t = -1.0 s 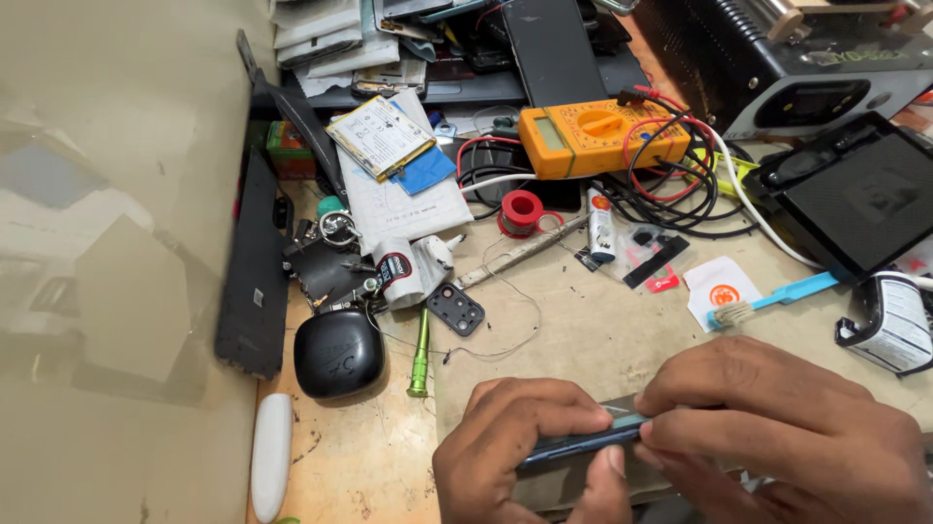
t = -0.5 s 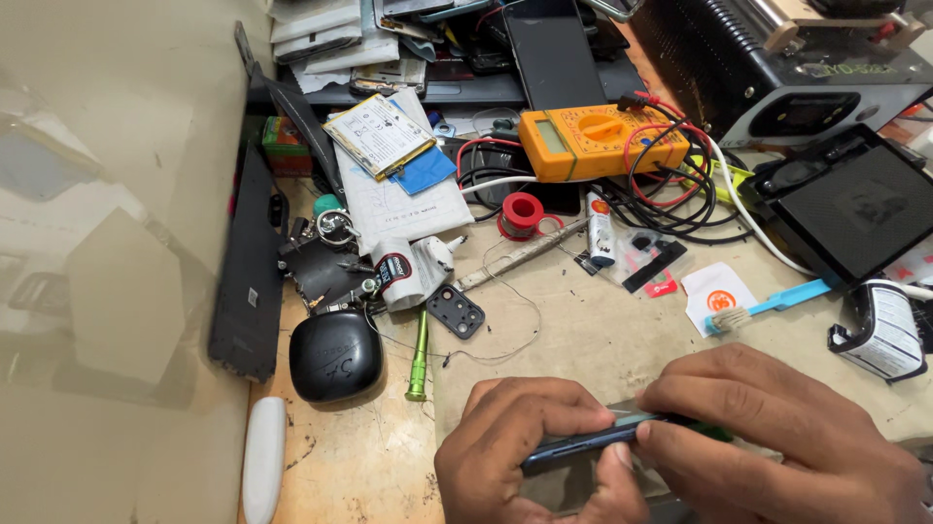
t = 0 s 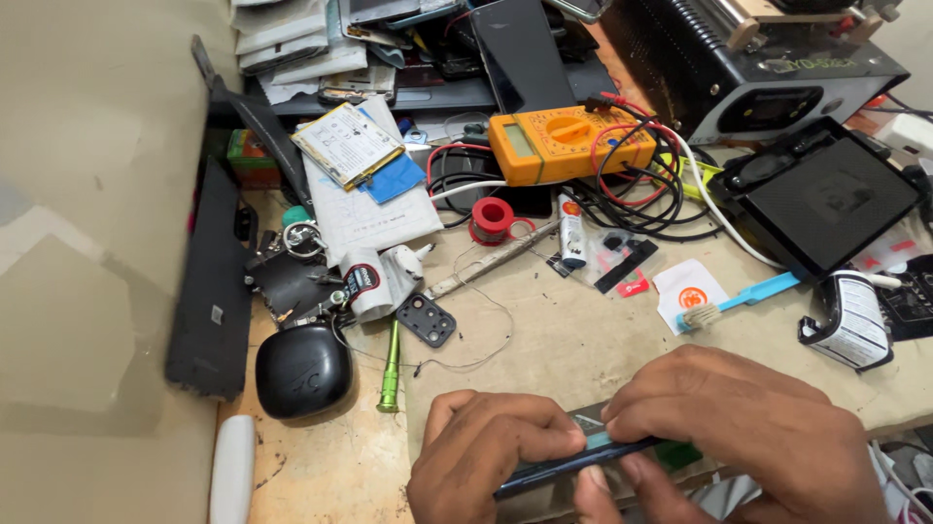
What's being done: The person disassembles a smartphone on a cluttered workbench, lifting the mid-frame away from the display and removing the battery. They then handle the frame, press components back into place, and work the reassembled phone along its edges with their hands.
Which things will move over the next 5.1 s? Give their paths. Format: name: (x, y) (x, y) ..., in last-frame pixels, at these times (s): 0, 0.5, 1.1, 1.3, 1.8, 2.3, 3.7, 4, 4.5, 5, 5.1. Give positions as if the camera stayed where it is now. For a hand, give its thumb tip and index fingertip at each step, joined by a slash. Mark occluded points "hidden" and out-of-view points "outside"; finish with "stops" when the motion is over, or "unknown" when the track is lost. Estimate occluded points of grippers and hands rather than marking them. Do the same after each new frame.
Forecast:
dark blue smartphone: (590, 453) (593, 473) (592, 445) (588, 442) (589, 438) (597, 405) (644, 355) (677, 367) (635, 391) (631, 422) (634, 434)
left hand: (594, 465)/(563, 452) (612, 488)/(568, 484) (593, 458)/(559, 445) (597, 447)/(561, 438) (589, 452)/(562, 434) (590, 444)/(562, 389) (647, 400)/(612, 350) (672, 428)/(648, 412) (620, 447)/(606, 413) (617, 463)/(600, 449) (612, 486)/(599, 465)
right hand: (631, 454)/(624, 423) (639, 481)/(628, 461) (626, 477)/(646, 439) (625, 463)/(633, 433) (616, 453)/(634, 428) (671, 426)/(665, 380) (677, 383)/(627, 328) (700, 398)/(633, 339) (671, 396)/(665, 355) (671, 438)/(659, 399) (666, 444)/(665, 416)

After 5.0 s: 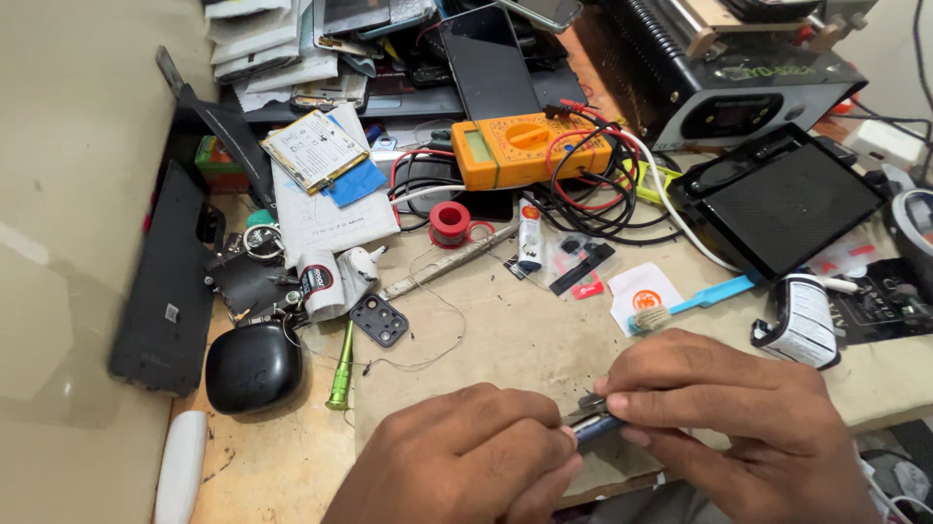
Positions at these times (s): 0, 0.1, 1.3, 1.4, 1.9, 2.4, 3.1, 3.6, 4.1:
dark blue smartphone: (589, 424) (590, 436) (593, 422) (593, 420) (601, 432) (600, 432) (601, 417) (597, 407) (597, 406)
left hand: (573, 465)/(554, 450) (566, 487)/(552, 466) (570, 468)/(552, 423) (572, 461)/(550, 421) (585, 474)/(571, 440) (592, 472)/(580, 440) (588, 456)/(583, 430) (574, 422)/(567, 418) (569, 416)/(559, 412)
right hand: (631, 441)/(617, 401) (625, 446)/(620, 418) (610, 449)/(628, 414) (610, 448)/(626, 410) (662, 433)/(618, 413) (651, 444)/(621, 424) (667, 449)/(623, 413) (653, 433)/(616, 395) (644, 414)/(604, 384)

